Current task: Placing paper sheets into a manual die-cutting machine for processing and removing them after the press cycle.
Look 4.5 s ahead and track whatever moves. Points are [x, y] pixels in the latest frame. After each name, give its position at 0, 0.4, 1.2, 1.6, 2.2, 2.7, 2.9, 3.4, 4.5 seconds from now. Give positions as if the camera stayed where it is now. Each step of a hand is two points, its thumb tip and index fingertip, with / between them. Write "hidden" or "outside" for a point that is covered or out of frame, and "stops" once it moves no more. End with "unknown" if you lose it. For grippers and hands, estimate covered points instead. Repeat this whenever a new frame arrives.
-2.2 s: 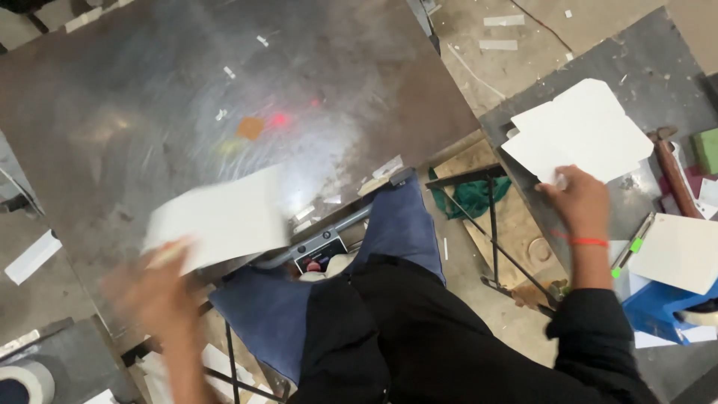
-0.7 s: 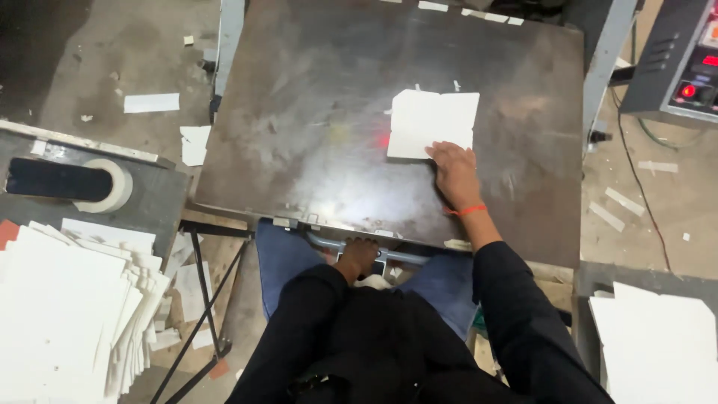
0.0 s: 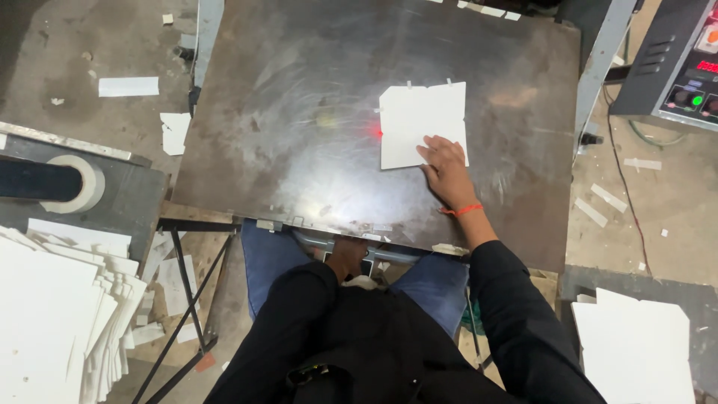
white die-cut paper sheet: [423, 126] [422, 123] hidden hidden hidden [449, 138] [394, 212] outside outside
white die-cut paper sheet: [642, 350] [642, 350] [674, 375] [680, 387] [662, 391] [548, 167] [433, 148] [426, 133] hidden
left hand: [359, 269]/[364, 246] [366, 262]/[363, 254] [341, 259]/[330, 259] [333, 242]/[332, 238] [359, 290]/[363, 276] [436, 185]/[433, 156] [393, 262]/[396, 220] [17, 374]/[23, 357] [335, 272]/[329, 266]
right hand: [425, 166]/[419, 149] [416, 131]/[420, 119] [620, 357]/[645, 363] [611, 376]/[615, 373] [596, 386]/[604, 390] [525, 223]/[536, 197] [448, 186]/[432, 166] [430, 164]/[417, 149] [454, 141]/[457, 132]

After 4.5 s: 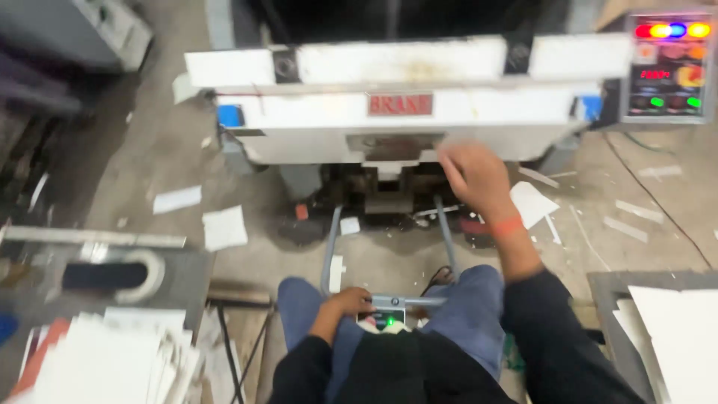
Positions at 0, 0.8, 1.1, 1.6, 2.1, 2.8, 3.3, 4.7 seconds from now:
white die-cut paper sheet: hidden hidden hidden [418, 133] [368, 234] [74, 366] [83, 366] [83, 366]
white die-cut paper sheet: [684, 342] [710, 363] [710, 349] [638, 216] [417, 165] [405, 169] [402, 115] hidden
white die-cut paper sheet: hidden hidden hidden [665, 325] [665, 325] [665, 325] [665, 325] [690, 333]
left hand: [369, 311]/[362, 308] [360, 282]/[355, 283] [359, 279]/[351, 279] [431, 269]/[441, 258] [352, 280]/[359, 258] [162, 392]/[147, 390] [368, 294]/[365, 289] [364, 293]/[360, 289]
right hand: [444, 160]/[445, 154] [673, 364]/[682, 382] [658, 348]/[668, 364] [628, 270]/[637, 242] [434, 197]/[420, 186] [404, 206]/[404, 184] [413, 163]/[416, 137] [647, 342]/[655, 355]

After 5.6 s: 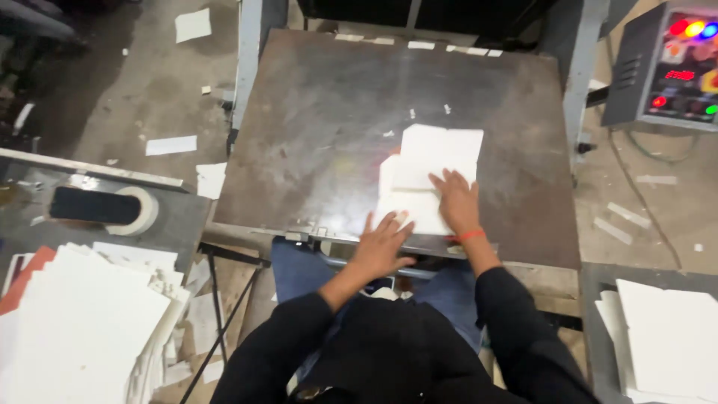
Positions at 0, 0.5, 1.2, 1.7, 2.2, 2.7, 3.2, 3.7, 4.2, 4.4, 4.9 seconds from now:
white die-cut paper sheet: [406, 202] [62, 307] [73, 309] [73, 309] [73, 309] [73, 309] [73, 309] [73, 309] hidden hidden hidden
white die-cut paper sheet: [440, 157] [423, 145] [444, 110] hidden hidden hidden [430, 122] [340, 210] [60, 306] stops
white die-cut paper sheet: [673, 339] [673, 339] [673, 339] [673, 339] [660, 358] [671, 350] [567, 174] [424, 147] [411, 131] [411, 138] [437, 84]
left hand: [412, 262]/[412, 223] [78, 366]/[84, 349] [204, 287]/[207, 274] [358, 275]/[360, 267] [353, 265]/[349, 265] [348, 251]/[344, 252] [452, 210]/[446, 209] [316, 248]/[326, 236] [112, 374]/[104, 362] [117, 352]/[90, 357] [291, 248]/[288, 238]
right hand: [448, 192]/[434, 173] [437, 175]/[423, 166] [420, 135]/[434, 116] [558, 241]/[559, 228] [619, 362]/[622, 363] [630, 370]/[635, 371] [560, 239]/[565, 208] [437, 179]/[422, 167] [422, 164]/[408, 150] [424, 170]/[408, 156] [413, 103]/[422, 79]

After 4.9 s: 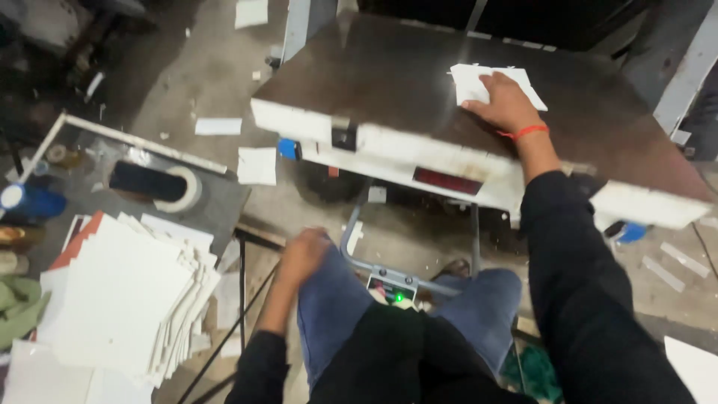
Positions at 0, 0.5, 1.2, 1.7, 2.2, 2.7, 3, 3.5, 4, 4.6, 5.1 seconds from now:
white die-cut paper sheet: [496, 86] hidden hidden [501, 87] [442, 207] [111, 276] [116, 280] stops
white die-cut paper sheet: [696, 373] outside outside outside [481, 157] [464, 142] [462, 146] [482, 101] hidden hidden hidden
white die-cut paper sheet: hidden hidden hidden [699, 377] [699, 377] [699, 377] [699, 377] [699, 377] outside [713, 388] outside
left hand: [325, 241]/[322, 231] [380, 256]/[379, 254] [376, 249]/[367, 250] [441, 278]/[453, 267] [425, 260]/[432, 227] [135, 330]/[135, 315] [161, 322]/[139, 319] [369, 266]/[366, 264] [385, 254]/[381, 257] [382, 259]/[378, 259] [388, 261]/[389, 253]
right hand: [466, 104]/[478, 79] [664, 364]/[686, 380] outside outside [484, 193]/[473, 177] [476, 174]/[464, 168] [469, 181]/[463, 167] [454, 121]/[467, 97] [665, 377]/[688, 401] [672, 398]/outside outside

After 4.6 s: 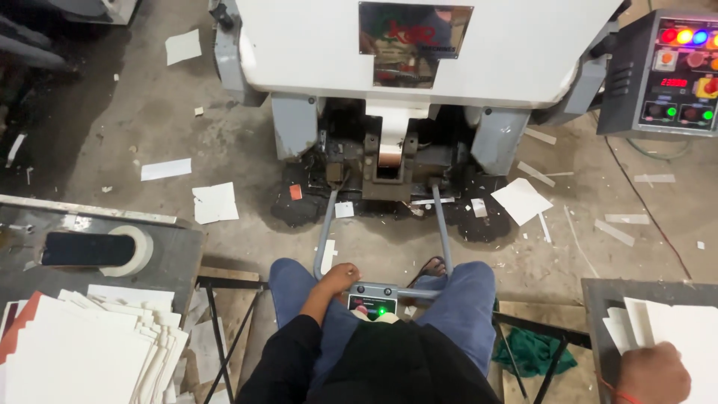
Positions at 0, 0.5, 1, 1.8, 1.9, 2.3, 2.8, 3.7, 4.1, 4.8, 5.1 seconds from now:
white die-cut paper sheet: hidden hidden [415, 148] [85, 339] stops
white die-cut paper sheet: [679, 340] [686, 353] [482, 157] [415, 153] [410, 155] [426, 148] hidden hidden hidden [399, 223] [172, 278]
white die-cut paper sheet: hidden hidden [663, 331] [663, 331] [663, 331] [663, 331] [663, 331] [692, 346] [702, 345] [425, 167] [417, 154]
left hand: [362, 275]/[358, 275] [368, 275]/[367, 268] [431, 206]/[423, 177] [133, 401]/[118, 393] [138, 381]/[105, 386] [333, 275]/[327, 265] [355, 258]/[355, 261] [375, 293]/[374, 289] [395, 295]/[390, 293] [366, 288]/[378, 251] [150, 338]/[149, 321]
right hand: [648, 358]/[649, 366] [654, 366]/[657, 367] [488, 207]/[477, 181] [431, 184]/[418, 171] [414, 194]/[414, 171] [414, 157]/[427, 150] [650, 327]/[682, 345] [646, 352]/[657, 365] [685, 377]/[685, 361] [440, 200]/[426, 188] [437, 184]/[423, 178]

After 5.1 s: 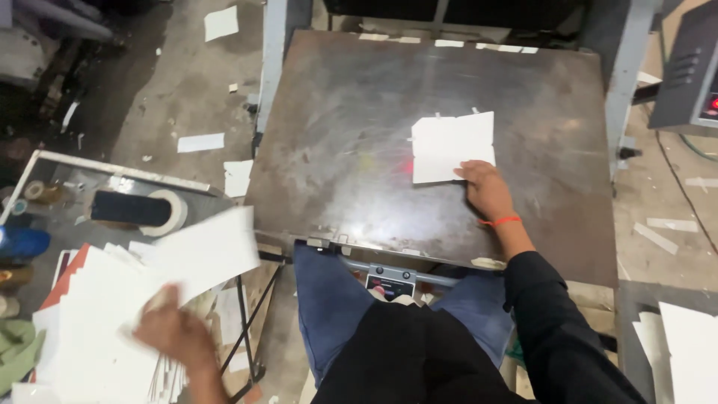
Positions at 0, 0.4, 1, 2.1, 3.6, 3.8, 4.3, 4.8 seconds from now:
white die-cut paper sheet: [200, 256] [120, 303] [101, 309] [101, 309] [101, 309] hidden hidden hidden
white die-cut paper sheet: [453, 147] [458, 145] [468, 82] hidden [183, 259] [119, 319] [135, 294] [135, 294]
white die-cut paper sheet: [693, 357] [693, 357] [693, 357] outside [445, 149] [445, 145] [471, 142] hidden
left hand: [179, 306]/[179, 290] [171, 335]/[149, 337] [382, 276]/[374, 271] [384, 256]/[381, 255] [162, 309]/[170, 296] [150, 368]/[145, 357] [320, 270]/[319, 259] [384, 257]/[382, 257]
right hand: [472, 179]/[457, 172] [464, 182]/[461, 163] [456, 111]/[461, 89] [689, 393]/[688, 403] [467, 186]/[451, 177] [469, 186]/[454, 174] [463, 160]/[471, 147] [614, 262]/[637, 268]

